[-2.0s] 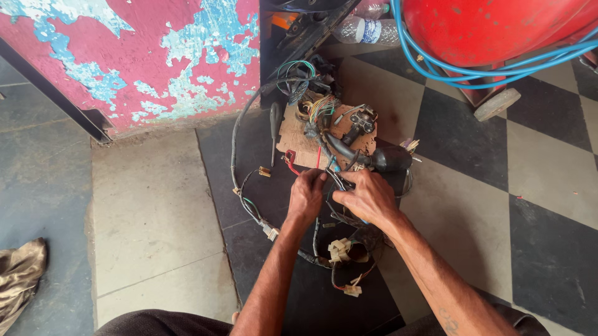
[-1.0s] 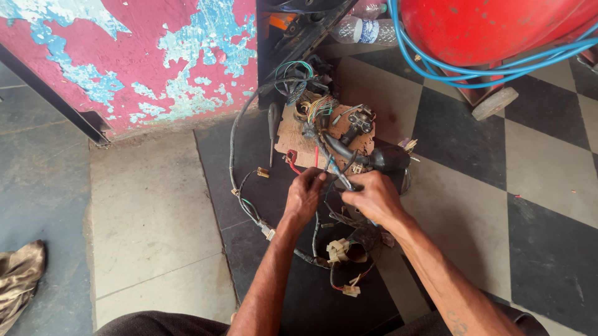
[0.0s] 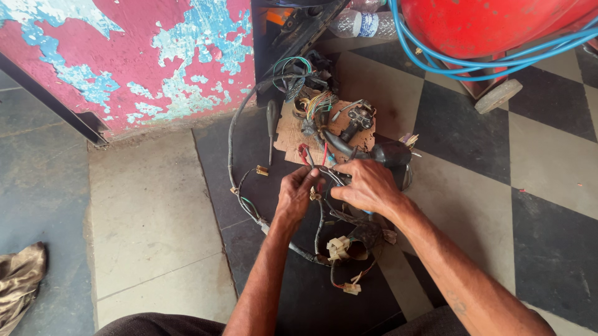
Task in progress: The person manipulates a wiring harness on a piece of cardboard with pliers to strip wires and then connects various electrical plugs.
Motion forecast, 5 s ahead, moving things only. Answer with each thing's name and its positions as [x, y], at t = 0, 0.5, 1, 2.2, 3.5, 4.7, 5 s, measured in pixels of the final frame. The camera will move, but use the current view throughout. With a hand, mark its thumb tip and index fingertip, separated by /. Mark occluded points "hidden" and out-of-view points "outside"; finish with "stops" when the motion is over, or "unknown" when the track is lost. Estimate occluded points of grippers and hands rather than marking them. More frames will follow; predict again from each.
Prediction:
blue-handled pliers: [341, 183] [340, 179] [342, 178] [365, 206] stops
left hand: [317, 169]/[323, 173] [322, 172]/[329, 175] [323, 172]/[328, 176] [331, 174]/[335, 180] [323, 174]/[329, 180] [328, 178]/[325, 176] [326, 177]/[324, 174]
right hand: [336, 194]/[338, 168] [337, 192]/[333, 168] [344, 191]/[336, 164] [340, 172]/[339, 163] [394, 135]/[397, 136] [340, 170]/[343, 171] [346, 168]/[348, 172]

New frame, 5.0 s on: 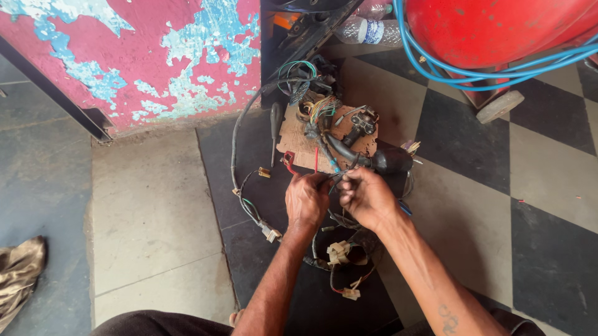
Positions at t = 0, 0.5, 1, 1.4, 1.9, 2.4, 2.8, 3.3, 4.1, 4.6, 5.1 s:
left hand: [331, 181]/[329, 178] [331, 183]/[328, 180] [339, 177]/[339, 175] [336, 179]/[334, 176] [326, 177]/[323, 170] [330, 171]/[331, 172] [338, 175]/[335, 174] [338, 178]/[342, 177] [333, 174]/[331, 174] [339, 179]/[343, 176] [330, 168]/[338, 168]
right hand: [350, 173]/[352, 176] [340, 172]/[340, 166] [360, 169]/[358, 169] [369, 168]/[366, 170] [390, 169]/[387, 163] [350, 185]/[347, 174] [342, 172]/[338, 167] [345, 166]/[341, 166] [343, 170]/[341, 173] [345, 171]/[348, 169] [341, 177]/[340, 167]

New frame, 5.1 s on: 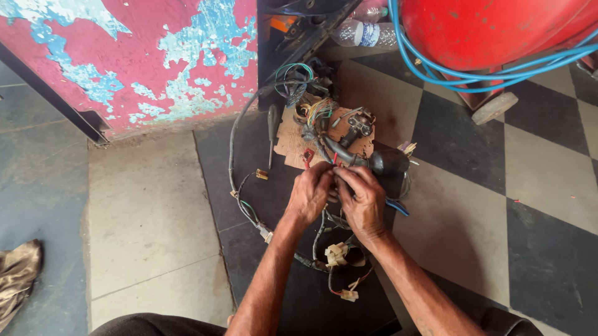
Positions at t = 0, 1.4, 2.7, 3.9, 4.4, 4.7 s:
wiring harness with plugs: [329, 180] [330, 186] [334, 194] [328, 190] [332, 187] [334, 187]
left hand: [328, 170]/[336, 169] [322, 178]/[323, 184] [337, 197]/[330, 193] [340, 187]/[337, 191] [340, 180]/[335, 182] [339, 183]/[336, 185]
right hand: [339, 179]/[338, 168] [355, 173]/[351, 174] [362, 177]/[359, 179] [339, 179]/[336, 181] [340, 178]/[340, 178] [346, 173]/[345, 175]

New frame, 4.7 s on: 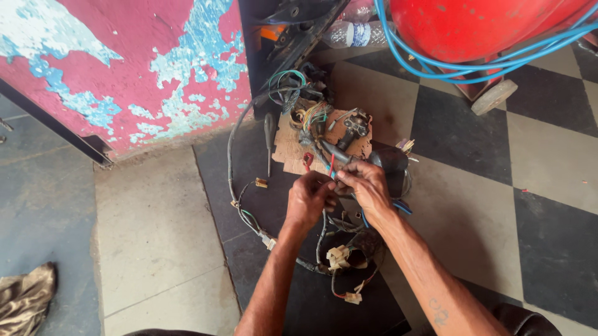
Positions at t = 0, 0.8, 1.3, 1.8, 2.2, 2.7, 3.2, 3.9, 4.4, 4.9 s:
blue-handled pliers: [385, 206] [385, 206] [385, 206] [385, 206] [385, 206] [385, 206] [385, 206] [355, 207] [352, 223] hidden
wiring harness with plugs: [329, 187] [329, 191] [325, 193] [323, 193] [321, 193] [319, 191] [317, 189] [318, 188] [315, 188] [312, 188]
left hand: [333, 183]/[331, 185] [335, 191]/[334, 194] [333, 199]/[331, 199] [331, 199]/[328, 197] [321, 195]/[320, 193] [320, 192]/[321, 188] [315, 190]/[321, 187] [313, 191]/[320, 188] [313, 188]/[316, 190] [310, 183]/[311, 185]
right hand: [340, 173]/[339, 174] [349, 187]/[349, 184] [348, 191]/[346, 186] [341, 185]/[341, 189] [340, 182]/[340, 186] [382, 184]/[387, 179] [376, 210]/[391, 197] [369, 215]/[384, 192] [406, 213]/[387, 204] [339, 207]/[334, 203]

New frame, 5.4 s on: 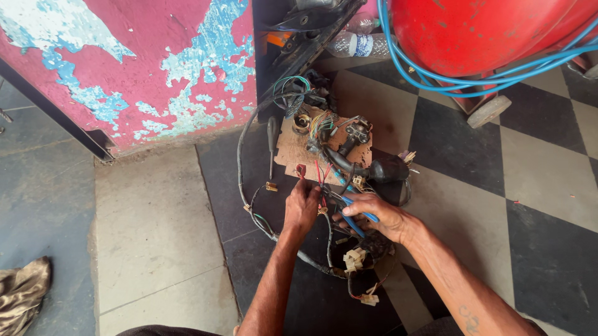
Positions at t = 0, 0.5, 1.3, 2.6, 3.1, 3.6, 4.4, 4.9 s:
blue-handled pliers: [348, 207] [346, 209] [342, 206] [345, 202] [337, 209] [333, 222] [319, 225] [317, 221]
wiring harness with plugs: [318, 192] [316, 193] [313, 191] [310, 192] [307, 191] [306, 192] stops
left hand: [317, 187]/[315, 189] [316, 189]/[316, 190] [311, 188]/[309, 187] [310, 190]/[308, 188] [303, 187]/[301, 187] [300, 188]/[303, 187] [295, 189]/[293, 188] [293, 192]/[294, 189]
right hand: [348, 209]/[332, 198] [344, 205]/[330, 204] [338, 205]/[332, 207] [331, 198]/[327, 206] [325, 196]/[319, 202] [336, 208]/[323, 211] [314, 208]/[309, 214] [310, 203]/[307, 207]

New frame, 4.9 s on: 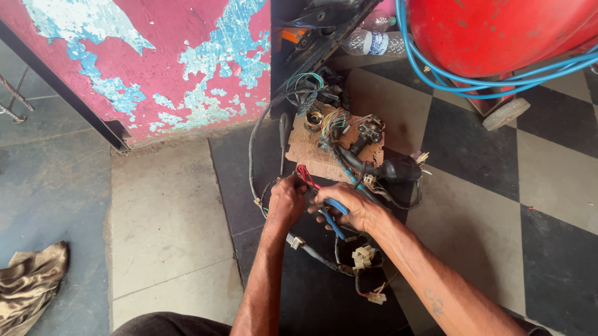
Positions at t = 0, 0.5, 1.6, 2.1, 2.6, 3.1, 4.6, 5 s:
blue-handled pliers: [326, 207] [328, 211] [325, 208] [331, 208] [327, 207] [324, 201] [333, 218] [333, 238]
left hand: [302, 186]/[303, 183] [301, 185]/[299, 185] [304, 186]/[303, 183] [306, 185]/[304, 184] [305, 182]/[303, 182] [307, 184]/[308, 185] [306, 172]/[302, 176] [313, 192]/[310, 192]
right hand: [318, 197]/[315, 202] [318, 204]/[314, 206] [320, 196]/[316, 203] [319, 204]/[314, 207] [315, 205]/[313, 200] [315, 207]/[312, 198] [330, 198]/[320, 209] [327, 217]/[323, 223]

